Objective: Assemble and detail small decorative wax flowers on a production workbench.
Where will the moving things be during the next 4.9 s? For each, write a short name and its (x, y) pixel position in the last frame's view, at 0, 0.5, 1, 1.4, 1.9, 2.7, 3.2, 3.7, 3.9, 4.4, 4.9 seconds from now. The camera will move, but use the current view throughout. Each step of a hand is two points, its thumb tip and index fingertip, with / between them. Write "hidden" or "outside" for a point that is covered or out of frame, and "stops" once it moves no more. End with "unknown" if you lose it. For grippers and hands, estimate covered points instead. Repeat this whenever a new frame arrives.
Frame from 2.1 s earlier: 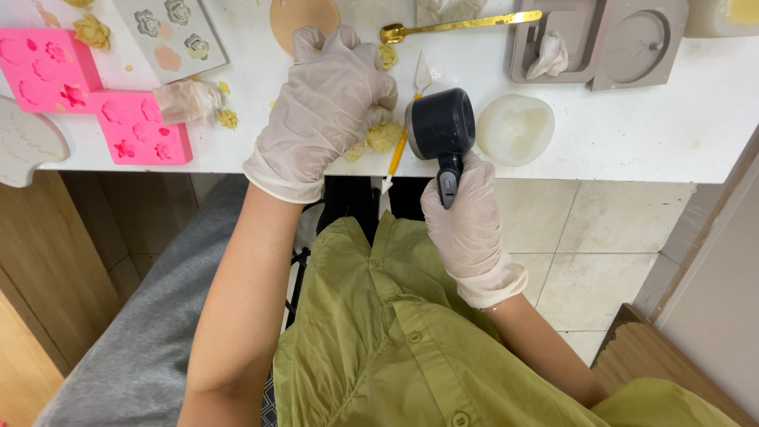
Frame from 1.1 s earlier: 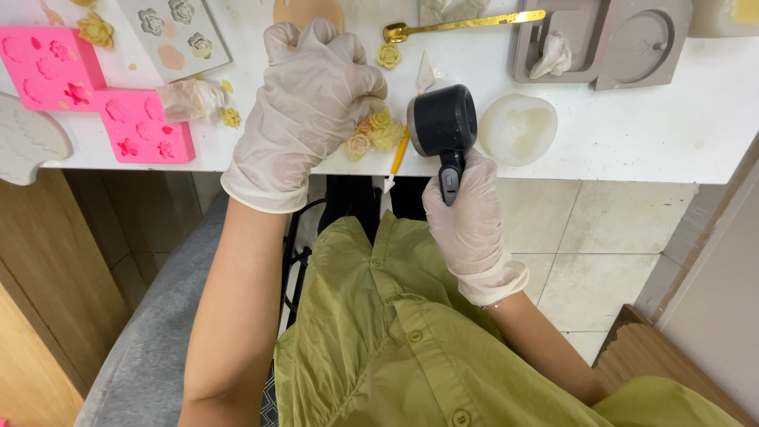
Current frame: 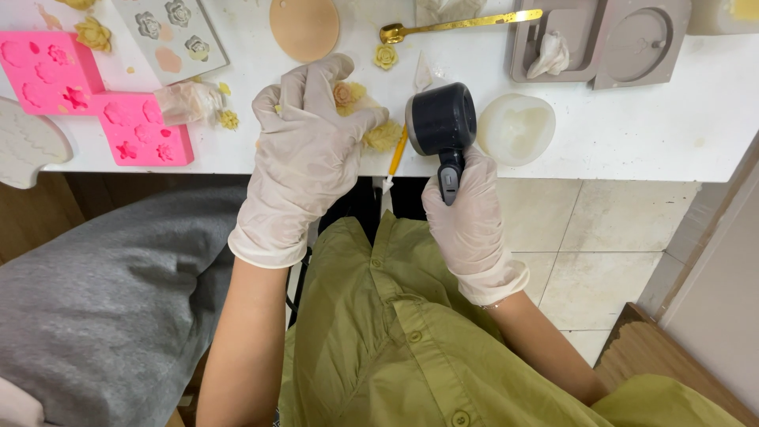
small pink wax rose: hidden (263, 148) (268, 154) (332, 136) (368, 109) (373, 84) (362, 89) (363, 95) (362, 99) stops
left hand: (360, 138)/(377, 117) (283, 163)/(253, 136) (284, 163)/(263, 137) (328, 141)/(327, 106) (361, 99)/(368, 88) (365, 87)/(382, 74) (358, 95)/(372, 74) (354, 102)/(371, 99) (349, 107)/(377, 96) (354, 89)/(348, 67) (348, 95)/(369, 83)

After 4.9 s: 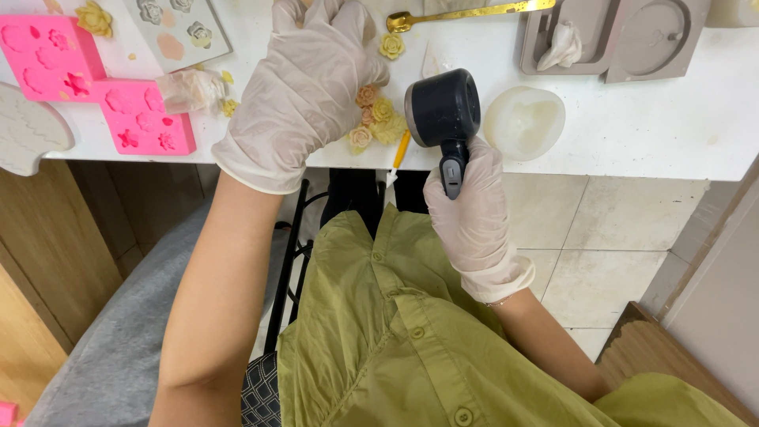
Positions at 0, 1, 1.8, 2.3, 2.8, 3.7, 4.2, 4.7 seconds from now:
left hand: (350, 91)/(371, 79) (364, 109)/(359, 80) (348, 105)/(355, 89) (355, 128)/(355, 85) (353, 115)/(354, 95) (351, 108)/(352, 102) (365, 117)/(375, 72) (359, 120)/(368, 91)

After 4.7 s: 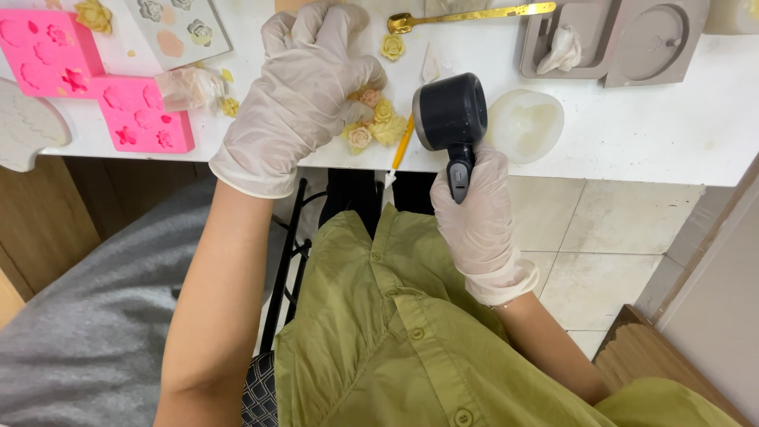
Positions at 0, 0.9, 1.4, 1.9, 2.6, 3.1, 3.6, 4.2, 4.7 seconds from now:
black handheld fan: (454, 126) (459, 122) (461, 122) (460, 120) (452, 127) (443, 138) (436, 147) (427, 133) (410, 112)
small pink wax rose: (369, 96) (369, 96) (369, 96) (369, 96) (354, 101) (344, 105) (244, 153) (244, 219) (253, 201)
left hand: (364, 118)/(374, 89) (359, 110)/(368, 83) (362, 116)/(365, 82) (372, 118)/(370, 83) (352, 123)/(356, 89) (347, 111)/(345, 97) (277, 142)/(262, 142) (255, 220)/(247, 207) (285, 206)/(255, 173)
right hand: (443, 174)/(467, 138) (446, 173)/(470, 137) (447, 173)/(472, 136) (446, 171)/(469, 134) (445, 176)/(472, 136) (436, 179)/(462, 141) (436, 182)/(461, 142) (417, 159)/(463, 117) (405, 143)/(476, 106)

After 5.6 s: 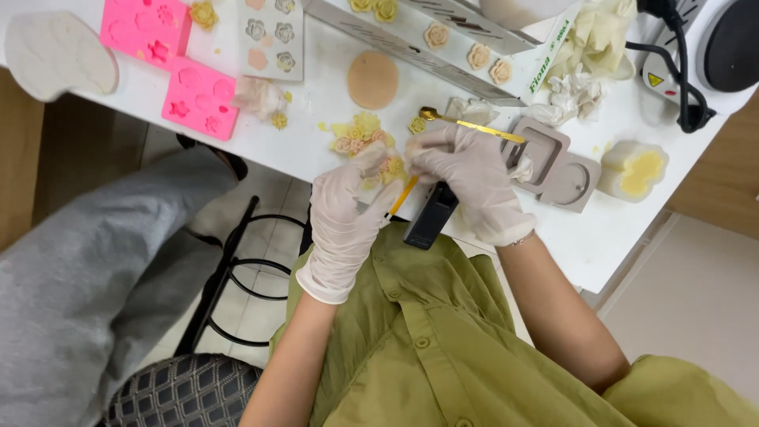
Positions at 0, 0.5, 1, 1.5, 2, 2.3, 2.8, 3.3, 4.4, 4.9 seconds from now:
small pink wax rose: (398, 153) (416, 135) (413, 136) (408, 137) (408, 134) (406, 137) (392, 142) stops
left hand: (397, 190)/(382, 156) (375, 196)/(368, 182) (391, 187)/(384, 175) (402, 177)/(394, 172) (409, 157)/(400, 146) (403, 163)/(393, 153) (296, 245)/(287, 205) (361, 268)/(310, 222) (376, 222)/(373, 208) (381, 219)/(380, 208)
right hand: (412, 155)/(409, 150) (419, 125)/(424, 126) (422, 128)/(421, 128) (414, 129)/(418, 129) (415, 127)/(417, 131) (411, 125)/(418, 131) (469, 164)/(464, 168) (406, 372)/(404, 355) (384, 148)/(398, 120) (385, 155)/(403, 117)

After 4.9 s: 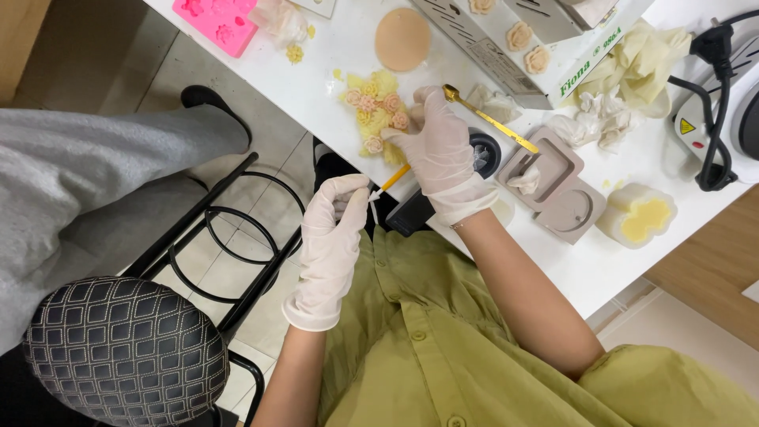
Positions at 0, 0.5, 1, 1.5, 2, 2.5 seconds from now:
left hand: (363, 195)/(365, 184) (278, 196)/(223, 160) (260, 205)/(207, 176) (396, 161)/(383, 148) (419, 144)/(399, 136) (414, 142)/(400, 146)
right hand: (387, 134)/(417, 99) (491, 192)/(487, 193) (484, 275)/(490, 267) (508, 285)/(513, 277) stops

